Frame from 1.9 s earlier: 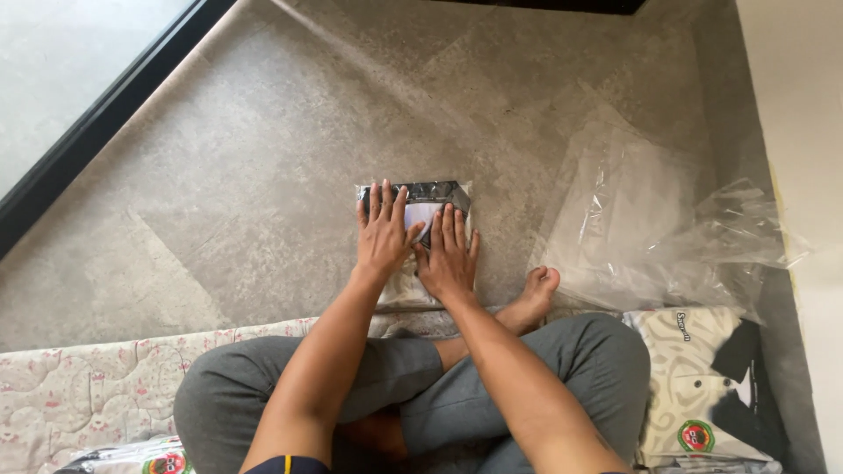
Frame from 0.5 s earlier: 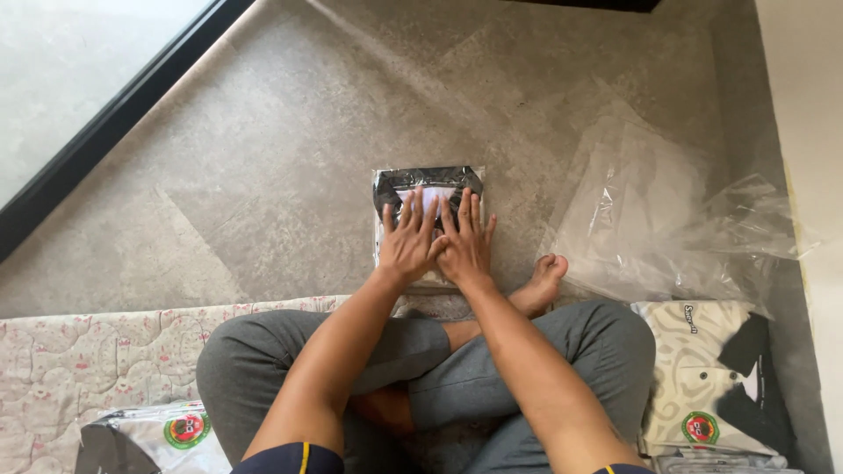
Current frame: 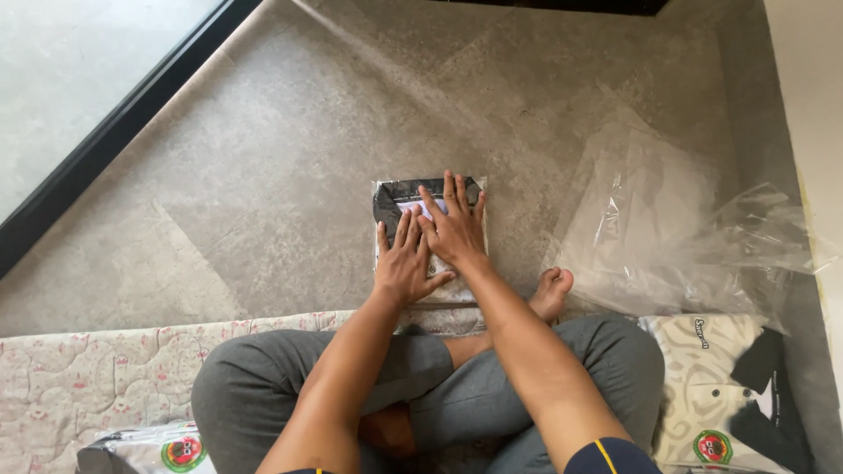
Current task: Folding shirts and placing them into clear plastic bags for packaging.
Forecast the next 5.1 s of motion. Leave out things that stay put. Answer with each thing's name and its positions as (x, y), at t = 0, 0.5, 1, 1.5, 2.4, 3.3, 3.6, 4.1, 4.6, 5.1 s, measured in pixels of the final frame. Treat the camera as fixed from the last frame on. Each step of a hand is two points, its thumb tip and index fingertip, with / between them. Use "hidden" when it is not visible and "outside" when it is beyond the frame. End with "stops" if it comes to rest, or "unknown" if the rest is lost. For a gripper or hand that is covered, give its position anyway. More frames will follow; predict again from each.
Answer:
folded polo shirt in clear plastic bag: (431, 241) (428, 235) (426, 239) (432, 235) (423, 230) (427, 236) (392, 273) (99, 409) outside outside
left hand: (453, 276)/(428, 222) (448, 272)/(427, 219) (447, 271)/(425, 220) (386, 193)/(360, 167) (372, 171)/(370, 175) (364, 215)/(354, 209) (300, 228)/(290, 224) outside outside outside
right hand: (421, 217)/(421, 190) (419, 214)/(419, 186) (418, 220)/(422, 187) (492, 180)/(505, 162) (463, 170)/(471, 168) (498, 202)/(507, 206) (474, 199)/(473, 201) (180, 358)/(218, 315) outside outside/(82, 464)

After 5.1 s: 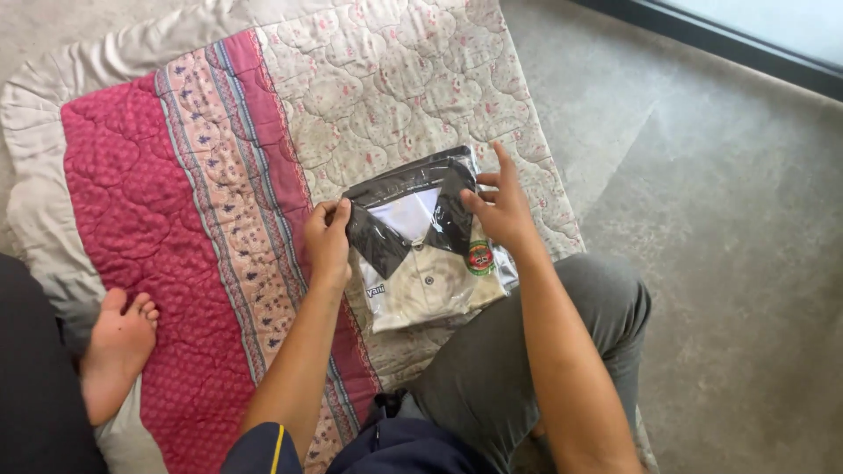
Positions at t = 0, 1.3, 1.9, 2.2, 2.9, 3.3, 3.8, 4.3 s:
folded polo shirt in clear plastic bag: (421, 241) (435, 252) (437, 248) (439, 239) (432, 242) stops
left hand: (347, 200)/(348, 206) (454, 211)/(430, 168) (455, 207)/(430, 165) (456, 201)/(431, 159) stops
right hand: (463, 195)/(500, 147) (412, 305)/(467, 240) (428, 326)/(481, 258) (403, 296)/(453, 234) (428, 277)/(482, 241) stops

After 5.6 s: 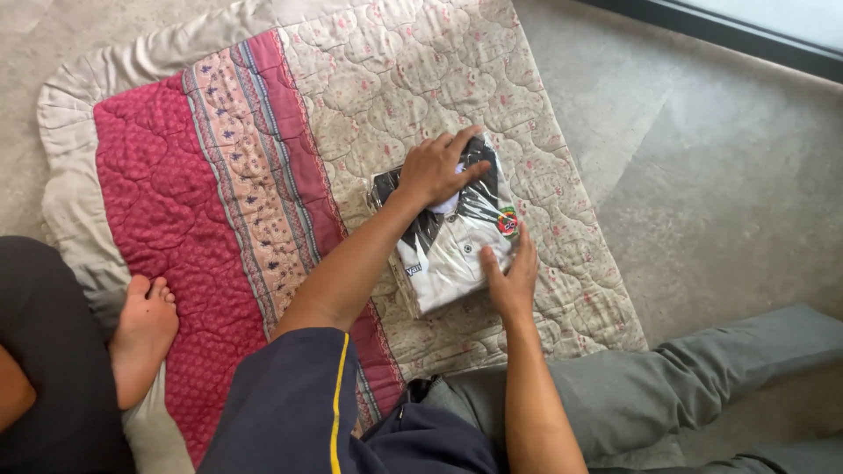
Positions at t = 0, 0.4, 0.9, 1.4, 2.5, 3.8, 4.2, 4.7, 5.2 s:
folded polo shirt in clear plastic bag: (445, 226) (455, 233) (453, 223) (449, 217) (466, 223) hidden hidden hidden hidden
left hand: (490, 165)/(475, 130) (430, 171)/(389, 133) (424, 241)/(383, 226) (426, 281)/(395, 231) (442, 328)/(422, 277) outside outside outside outside
right hand: (482, 252)/(520, 223) (513, 255)/(542, 241) (501, 246)/(544, 214) (480, 223)/(515, 177) (439, 244)/(487, 210) outside outside outside outside

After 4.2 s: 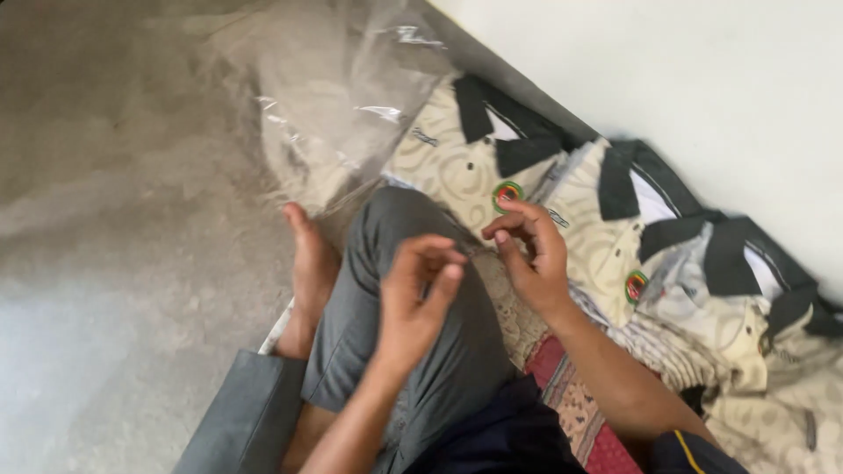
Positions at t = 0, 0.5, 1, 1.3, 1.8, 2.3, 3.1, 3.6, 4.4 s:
cream polo shirt with black collar, labelled Citra: (613, 237) (613, 237) (590, 216) (594, 226) (590, 228) (592, 229) (567, 222) (547, 222) (523, 230)
left hand: (455, 269)/(446, 246) (522, 221)/(489, 212) (515, 233)/(480, 221) (526, 238)/(496, 226) (520, 238)/(505, 230) (540, 242)/(527, 220) (515, 240)/(488, 217) (524, 240)/(470, 202) (497, 234)/(454, 193)
right hand: (492, 234)/(496, 202) (538, 248)/(583, 208) (546, 267)/(570, 229) (542, 263)/(567, 224) (534, 268)/(575, 226) (539, 268)/(572, 225) (524, 284)/(531, 254) (509, 269)/(501, 274) (564, 234)/(542, 230)

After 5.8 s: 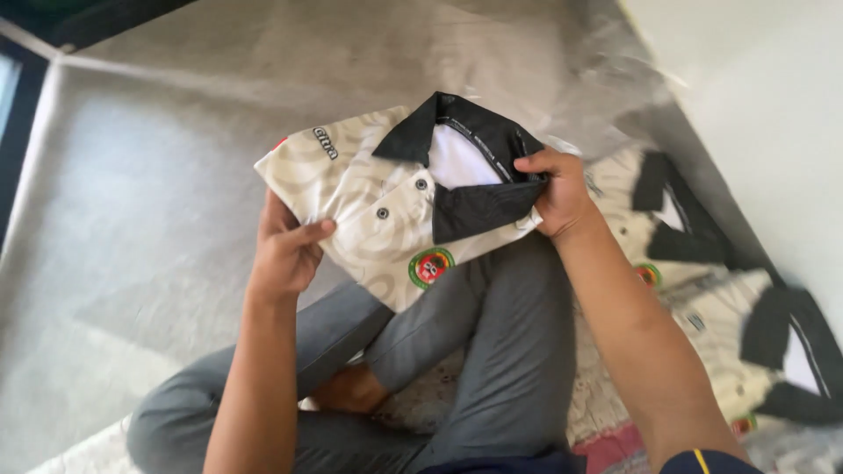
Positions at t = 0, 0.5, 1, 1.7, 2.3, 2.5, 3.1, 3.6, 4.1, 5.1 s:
cream polo shirt with black collar, labelled Citra: (408, 198) (293, 207) (293, 201) (285, 195) (295, 206) (280, 214) (288, 212) (281, 213) (297, 216) (298, 215)
left hand: (330, 229)/(293, 167) (231, 241)/(191, 197) (262, 244)/(216, 235) (269, 256)/(218, 240) (250, 251)/(202, 240) (230, 225)/(176, 207) (207, 169)/(207, 172) (200, 188)/(182, 183) (209, 210)/(193, 205) (227, 209)/(208, 201)
right hand: (523, 171)/(506, 151) (362, 154)/(353, 146) (353, 199)/(379, 164) (358, 210)/(363, 200) (358, 204)/(368, 177) (325, 207)/(327, 167) (306, 241)/(297, 187) (300, 201)/(304, 158) (341, 189)/(349, 162) (322, 176)/(334, 143)

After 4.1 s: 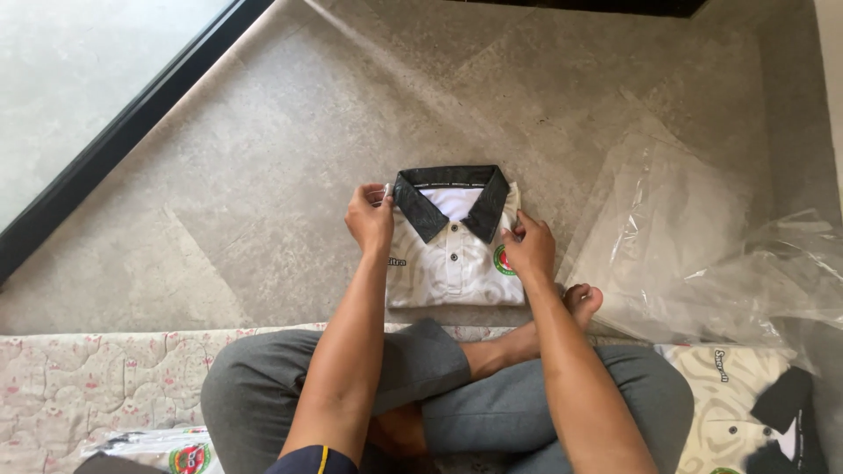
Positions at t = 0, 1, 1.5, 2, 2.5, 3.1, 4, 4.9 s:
cream polo shirt with black collar, labelled Citra: (454, 240) (458, 240) (458, 239) (457, 242) (455, 244) (455, 243) (454, 242) (455, 272)
left hand: (390, 200)/(381, 190) (403, 206)/(389, 192) (413, 212)/(381, 190) (408, 209)/(391, 196) (409, 204)/(392, 195) (403, 206)/(401, 191) (403, 205)/(405, 188) (393, 318)/(427, 289)
right hand: (503, 235)/(518, 216) (500, 219)/(522, 196) (490, 219)/(498, 200) (491, 217)/(504, 197) (486, 224)/(500, 203) (510, 211)/(507, 201) (501, 212)/(506, 197) (519, 321)/(497, 300)

